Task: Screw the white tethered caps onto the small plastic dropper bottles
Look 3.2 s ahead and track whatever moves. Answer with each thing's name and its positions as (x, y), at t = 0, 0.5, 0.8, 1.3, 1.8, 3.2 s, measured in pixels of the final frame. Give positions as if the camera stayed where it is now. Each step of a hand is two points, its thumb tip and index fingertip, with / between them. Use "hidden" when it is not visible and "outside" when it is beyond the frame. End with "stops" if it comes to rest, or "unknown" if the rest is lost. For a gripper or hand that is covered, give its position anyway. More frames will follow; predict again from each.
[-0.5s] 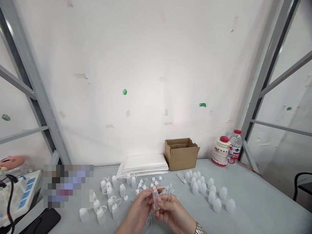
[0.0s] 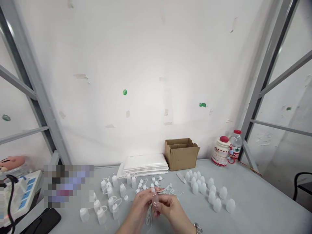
left hand: (157, 192)/(163, 190) (157, 192)/(159, 183) (155, 191)/(160, 190) (153, 191)/(160, 188) (152, 189)/(160, 186) (153, 187)/(156, 187)
right hand: (153, 203)/(152, 211) (154, 202)/(154, 203) (153, 201)/(155, 205) (158, 201)/(154, 207) (162, 193)/(158, 202) (161, 197)/(159, 206)

